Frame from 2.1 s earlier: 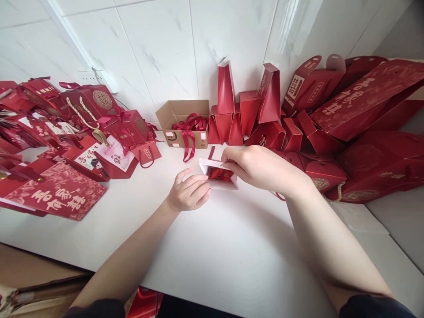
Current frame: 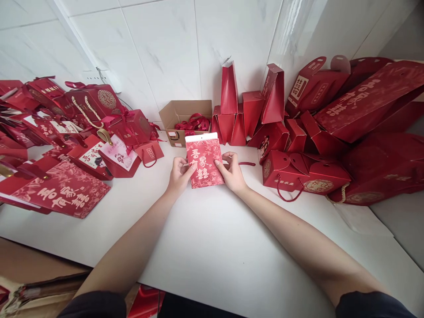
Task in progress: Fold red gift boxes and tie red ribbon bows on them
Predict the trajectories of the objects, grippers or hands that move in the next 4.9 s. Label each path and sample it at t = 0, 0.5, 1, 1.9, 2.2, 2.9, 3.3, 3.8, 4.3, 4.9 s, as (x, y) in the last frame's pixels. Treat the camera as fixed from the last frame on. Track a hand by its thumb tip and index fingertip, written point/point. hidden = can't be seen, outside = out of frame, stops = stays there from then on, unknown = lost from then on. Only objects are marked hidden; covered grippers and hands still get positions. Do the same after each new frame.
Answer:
red floral gift box with gold characters: (205, 163) (206, 164) (200, 167) (200, 178) (201, 179) (200, 181) (202, 181) (204, 186) (204, 186) (199, 180)
short red ribbon strap: (247, 163) (247, 163) (247, 163) (247, 163) (247, 163) (238, 165) (229, 146) (204, 164) (200, 166) (192, 154)
left hand: (196, 165)/(190, 163) (197, 167)/(199, 161) (197, 179)/(199, 164) (196, 165)/(194, 165) (197, 165)/(196, 158) (193, 163)/(195, 168) (195, 163)/(198, 168) (199, 166)/(203, 169) (205, 171)/(204, 168) (191, 162)/(192, 168)
right hand: (218, 161)/(223, 156) (217, 166)/(215, 164) (202, 189)/(191, 176) (211, 165)/(208, 159) (210, 164)/(208, 164) (238, 171)/(237, 165) (232, 149)/(227, 148) (207, 165)/(198, 162) (206, 166)/(198, 164) (233, 164)/(230, 164)

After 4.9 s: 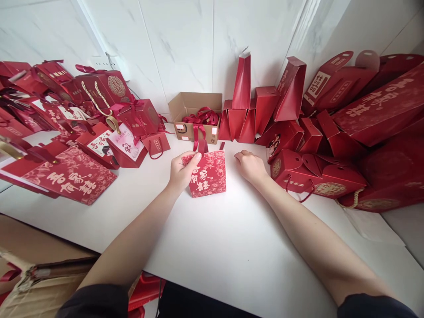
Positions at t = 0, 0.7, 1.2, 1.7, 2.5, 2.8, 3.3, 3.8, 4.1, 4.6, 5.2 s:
short red ribbon strap: (202, 147) (199, 144) (205, 143) (208, 149) (206, 151) (208, 151) (224, 146) (230, 142) (232, 142) (224, 147) (213, 153)
left hand: (201, 155)/(200, 161) (196, 153)/(198, 152) (202, 155)/(204, 158) (203, 160)/(210, 167) (208, 162)/(208, 168) (207, 163)/(208, 168) (208, 163)/(207, 149) (208, 164)/(203, 146) (210, 166)/(206, 147) (208, 164)/(208, 166) (206, 162)/(206, 168)
right hand: (241, 160)/(237, 161) (232, 160)/(227, 159) (218, 166)/(226, 162) (213, 168)/(221, 166) (217, 164)/(217, 163) (214, 165)/(214, 156) (220, 158)/(226, 157) (225, 150)/(234, 151) (225, 152)/(231, 152) (224, 155)/(227, 156) (216, 167)/(216, 168)

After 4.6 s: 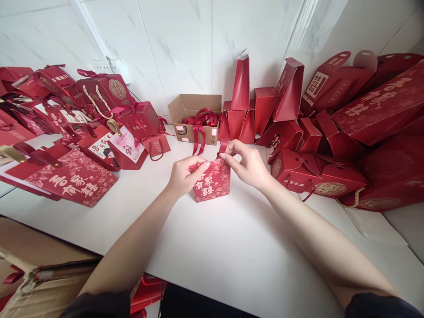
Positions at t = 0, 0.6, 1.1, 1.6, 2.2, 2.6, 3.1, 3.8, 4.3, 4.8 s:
red floral gift box with gold characters: (213, 181) (211, 182) (212, 183) (212, 182) (208, 196) (205, 202) (205, 202) (206, 199) (210, 184) (212, 183)
short red ribbon strap: (223, 148) (213, 154) (211, 156) (216, 154) (206, 167) (203, 172) (203, 171) (204, 171) (208, 154) (212, 156)
left hand: (208, 165)/(208, 167) (205, 163)/(206, 169) (206, 164)/(207, 170) (213, 169)/(210, 168) (207, 180)/(205, 177) (199, 187)/(195, 186) (201, 186)/(200, 182) (205, 183)/(207, 178) (209, 165)/(204, 168) (208, 164)/(203, 153)
right hand: (223, 156)/(227, 157) (216, 168)/(216, 168) (214, 169)/(217, 169) (215, 164)/(220, 162) (212, 173)/(211, 177) (211, 170)/(212, 175) (206, 171)/(208, 175) (209, 172)/(206, 176) (216, 167)/(216, 168) (218, 168)/(219, 168)

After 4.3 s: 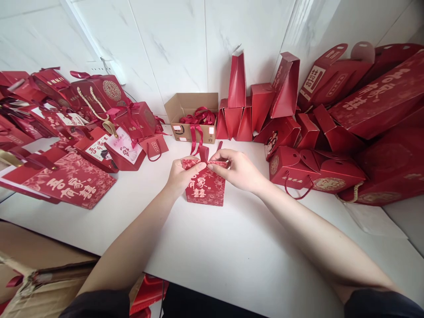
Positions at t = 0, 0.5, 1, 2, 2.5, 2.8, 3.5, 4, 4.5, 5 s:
left hand: (205, 164)/(201, 168) (205, 163)/(199, 153) (197, 159)/(204, 166) (212, 167)/(211, 165) (211, 167)/(211, 165) (210, 167)/(212, 163) (206, 166)/(207, 165) (204, 165)/(203, 166) stops
right hand: (212, 166)/(212, 168) (214, 167)/(215, 167) (213, 159)/(211, 169) (213, 159)/(214, 160) (210, 160)/(210, 164) (211, 159)/(213, 161) (216, 158)/(218, 157) (211, 165)/(212, 166) stops

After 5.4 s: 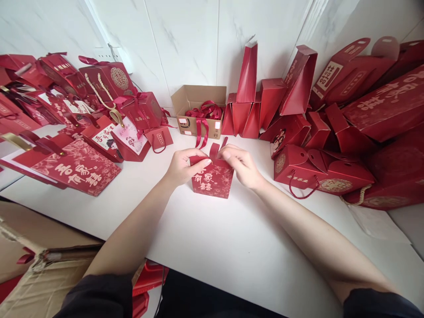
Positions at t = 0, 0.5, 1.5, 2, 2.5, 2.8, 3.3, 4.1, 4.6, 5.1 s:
right hand: (222, 153)/(220, 163) (216, 168)/(216, 167) (226, 153)/(221, 161) (215, 155)/(222, 161) (216, 155)/(223, 161) (216, 153)/(221, 161) (218, 148)/(222, 159) (217, 159)/(215, 154) (218, 157)/(216, 155) (218, 156)/(219, 159)

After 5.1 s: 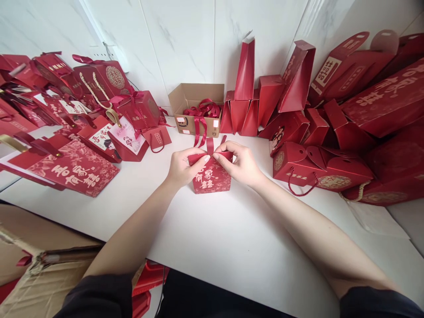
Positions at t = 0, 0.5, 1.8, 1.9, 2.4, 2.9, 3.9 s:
right hand: (215, 155)/(217, 158) (216, 156)/(216, 159) (217, 151)/(217, 159) (215, 154)/(215, 159) (214, 155)/(216, 158) (223, 149)/(218, 154) (217, 157)/(209, 155)

